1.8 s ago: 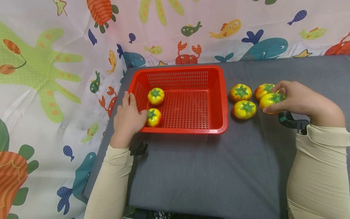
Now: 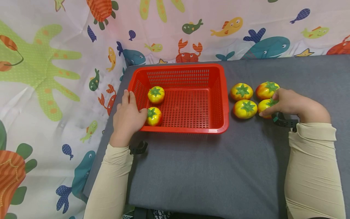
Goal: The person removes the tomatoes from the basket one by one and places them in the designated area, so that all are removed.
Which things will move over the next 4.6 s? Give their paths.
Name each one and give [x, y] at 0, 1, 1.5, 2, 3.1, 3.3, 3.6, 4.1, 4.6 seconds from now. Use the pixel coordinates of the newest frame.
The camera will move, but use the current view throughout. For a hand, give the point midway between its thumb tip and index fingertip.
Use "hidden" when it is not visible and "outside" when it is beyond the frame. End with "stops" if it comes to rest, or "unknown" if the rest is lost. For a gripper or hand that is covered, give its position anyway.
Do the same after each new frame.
right hand: [268, 107] [270, 104] [271, 96] [266, 93] [243, 86] [237, 88] [233, 89] [226, 89] [221, 91]

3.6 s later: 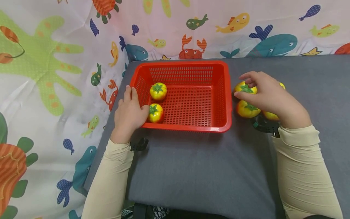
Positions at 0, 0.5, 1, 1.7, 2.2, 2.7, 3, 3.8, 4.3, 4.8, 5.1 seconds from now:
right hand: [237, 87] [230, 87] [224, 90] [214, 90] [205, 90] [197, 90] [193, 90] [181, 92] [171, 94] [162, 96] [156, 97]

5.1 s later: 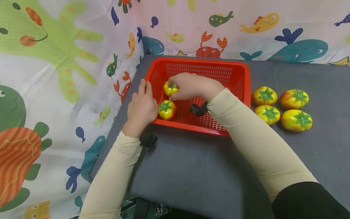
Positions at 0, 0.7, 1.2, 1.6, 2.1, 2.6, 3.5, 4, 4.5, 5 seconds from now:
yellow-red toy tomato: [167, 110] [167, 110] [166, 110] [166, 111] [165, 110] [166, 110] [176, 106] [179, 107] [184, 106] [185, 104]
right hand: [171, 94] [166, 106] [166, 108] [165, 111] [165, 111] [167, 110] [176, 106] [179, 106] [185, 106] [185, 105]

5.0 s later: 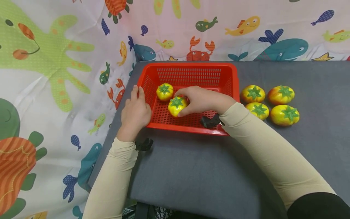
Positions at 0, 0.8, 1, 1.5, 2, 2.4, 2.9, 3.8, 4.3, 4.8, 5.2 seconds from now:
yellow-red toy tomato: [178, 106] [182, 107] [185, 106] [190, 106] [202, 104] [211, 105] [227, 106] [247, 112] [258, 116] [255, 124] [256, 129]
right hand: [178, 107] [182, 108] [185, 107] [191, 106] [202, 104] [212, 105] [228, 106] [248, 112] [258, 116] [255, 124] [255, 129]

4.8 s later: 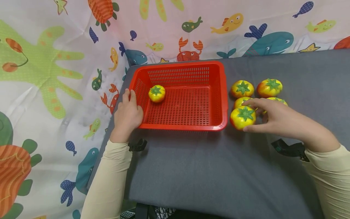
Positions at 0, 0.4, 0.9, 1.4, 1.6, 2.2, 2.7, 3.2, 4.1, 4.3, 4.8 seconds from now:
yellow-red toy tomato: [243, 118] [244, 123] [245, 128] stops
right hand: [243, 119] [244, 123] [245, 129] [246, 128] [246, 128] [246, 126] [247, 126] [250, 124] [248, 115] [246, 111] [240, 103]

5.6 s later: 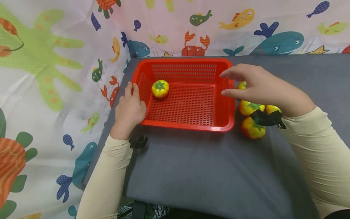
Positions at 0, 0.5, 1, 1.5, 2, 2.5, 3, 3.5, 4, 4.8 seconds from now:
right hand: [222, 86] [197, 85] [182, 81] [168, 80] [160, 81] [158, 84] [159, 88] stops

